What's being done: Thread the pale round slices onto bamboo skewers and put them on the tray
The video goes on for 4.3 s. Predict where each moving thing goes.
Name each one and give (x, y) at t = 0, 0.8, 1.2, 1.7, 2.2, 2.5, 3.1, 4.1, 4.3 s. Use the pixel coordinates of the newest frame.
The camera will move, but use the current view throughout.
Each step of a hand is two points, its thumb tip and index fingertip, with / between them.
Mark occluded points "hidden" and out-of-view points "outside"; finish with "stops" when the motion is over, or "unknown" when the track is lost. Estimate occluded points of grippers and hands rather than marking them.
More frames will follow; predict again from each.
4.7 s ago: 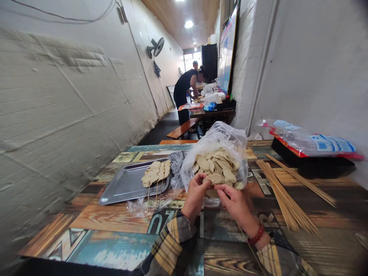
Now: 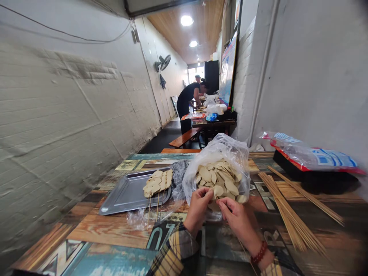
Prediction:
bamboo skewer: (230, 222) (228, 221) (228, 222) (228, 223) (231, 224) (233, 222) (239, 219) (250, 212) (250, 212)
pale oval slice: (217, 191) (212, 186) (211, 187) (211, 187) (216, 189) (219, 192) (226, 192) (235, 184) (236, 183)
left hand: (215, 192)/(215, 196) (210, 187)/(208, 190) (210, 187)/(207, 193) (210, 187)/(210, 190) (215, 189)/(215, 194) (218, 192)/(219, 198) (216, 190)/(218, 189) (218, 186)/(217, 186) (215, 186)/(214, 182)
right hand: (219, 201)/(217, 208) (217, 204)/(215, 210) (217, 205)/(215, 211) (219, 205)/(216, 212) (220, 204)/(219, 211) (221, 202)/(220, 210) (227, 198)/(227, 205) (238, 189)/(235, 195) (239, 189)/(234, 194)

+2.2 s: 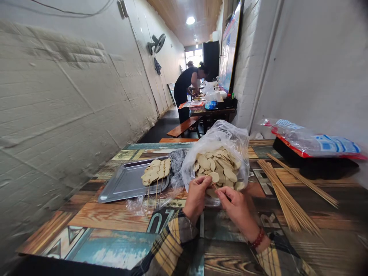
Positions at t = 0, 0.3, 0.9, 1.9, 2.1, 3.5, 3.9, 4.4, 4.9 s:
bamboo skewer: (228, 209) (230, 208) (237, 204) (247, 198) stops
pale oval slice: (213, 177) (217, 180) (223, 179) (233, 171) stops
pale oval slice: hidden hidden hidden hidden hidden hidden (204, 159) (209, 157) (211, 162)
left hand: (212, 177)/(213, 182) (216, 180)/(216, 185) (214, 178)/(215, 177) (215, 173)/(215, 174) (213, 174)/(211, 170) (210, 160)/(211, 162) (203, 164)/(206, 164) (208, 166)/(212, 166) (214, 165)/(210, 164)
right hand: (218, 191)/(216, 197) (219, 189)/(217, 197) (225, 185)/(224, 192) (236, 176)/(232, 182) stops

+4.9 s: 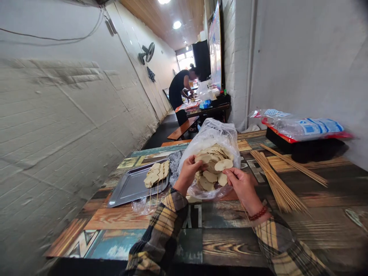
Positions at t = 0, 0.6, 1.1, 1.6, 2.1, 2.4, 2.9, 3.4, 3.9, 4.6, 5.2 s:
bamboo skewer: (235, 189) (224, 202) stops
pale oval slice: (224, 165) (207, 182) stops
pale oval slice: (202, 159) (192, 166) (193, 167) (194, 167) (196, 167) (197, 168) (197, 169) (195, 171) (196, 171) (199, 171) (201, 171)
left hand: (204, 161)/(202, 161) (194, 168)/(192, 167) (194, 169)/(193, 167) (196, 170)/(194, 167) (199, 170)/(197, 168) (200, 171)/(197, 169) (196, 170)/(197, 172) (194, 170)/(195, 172) (195, 171)/(195, 175) (196, 170)/(198, 171) (199, 171)/(200, 175)
right hand: (225, 170)/(222, 174) (210, 187)/(209, 192) (208, 188)/(208, 193) (209, 187)/(208, 193) (209, 186)/(209, 192) (210, 185)/(209, 192) (209, 187)/(210, 192) (209, 188)/(209, 190) (209, 188)/(208, 190) (208, 187)/(208, 193) (208, 185)/(209, 194)

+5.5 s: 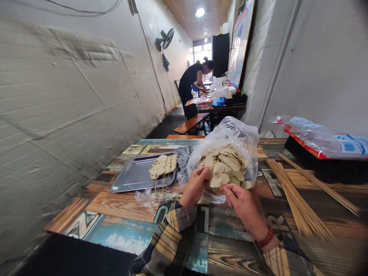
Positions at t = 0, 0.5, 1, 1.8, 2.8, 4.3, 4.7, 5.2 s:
bamboo skewer: (236, 206) (236, 207) (233, 207) (236, 208) (241, 202) (250, 198) stops
pale oval slice: (220, 180) (220, 181) (216, 179) (221, 183) (227, 179) (237, 175) stops
pale oval slice: (216, 169) (216, 170) (212, 168) (219, 175) (225, 171) (236, 166) stops
left hand: (212, 169)/(214, 170) (215, 171)/(214, 169) (211, 168)/(212, 168) (218, 173)/(220, 175) (212, 169)/(214, 168) (215, 173)/(215, 172) (206, 167)/(206, 167) (207, 165)/(204, 166)
right hand: (223, 186)/(221, 194) (222, 188)/(219, 194) (220, 190)/(218, 196) (222, 189)/(222, 199) (230, 185)/(229, 192) (239, 180)/(235, 183) stops

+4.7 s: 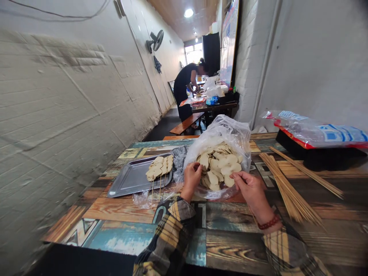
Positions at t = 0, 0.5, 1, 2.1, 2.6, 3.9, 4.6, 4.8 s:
bamboo skewer: (244, 192) (242, 192) (234, 200) (231, 204) stops
pale oval slice: (231, 169) (230, 170) (219, 183) (215, 187) stops
pale oval slice: (229, 162) (228, 162) (213, 175) (210, 180) stops
pale oval slice: (204, 161) (204, 160) (201, 164) (196, 163) (196, 164) (198, 167) stops
right hand: (233, 174)/(230, 178) (231, 175)/(229, 181) (222, 188)/(223, 196) (218, 192)/(220, 202) (218, 192)/(220, 201) (218, 190)/(219, 196) stops

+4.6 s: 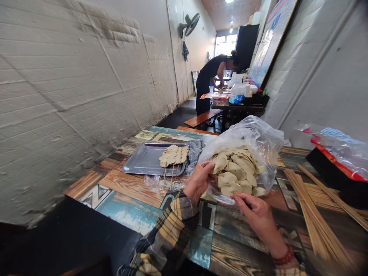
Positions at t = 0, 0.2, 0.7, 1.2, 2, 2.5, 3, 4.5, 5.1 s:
bamboo skewer: (247, 212) (248, 212) (248, 211) (248, 212) (249, 211) (245, 210) (246, 209) (240, 209) (241, 211)
pale oval slice: (231, 189) (231, 189) (232, 188) (232, 188) (233, 186) (229, 185) (229, 184) stops
left hand: (218, 164)/(216, 168) (219, 165)/(217, 170) (219, 165)/(219, 166) (220, 166)/(220, 167) (223, 165)/(223, 165) (220, 163)/(218, 165) (224, 168)/(224, 166) (220, 164)/(221, 162) (223, 166)/(223, 165)

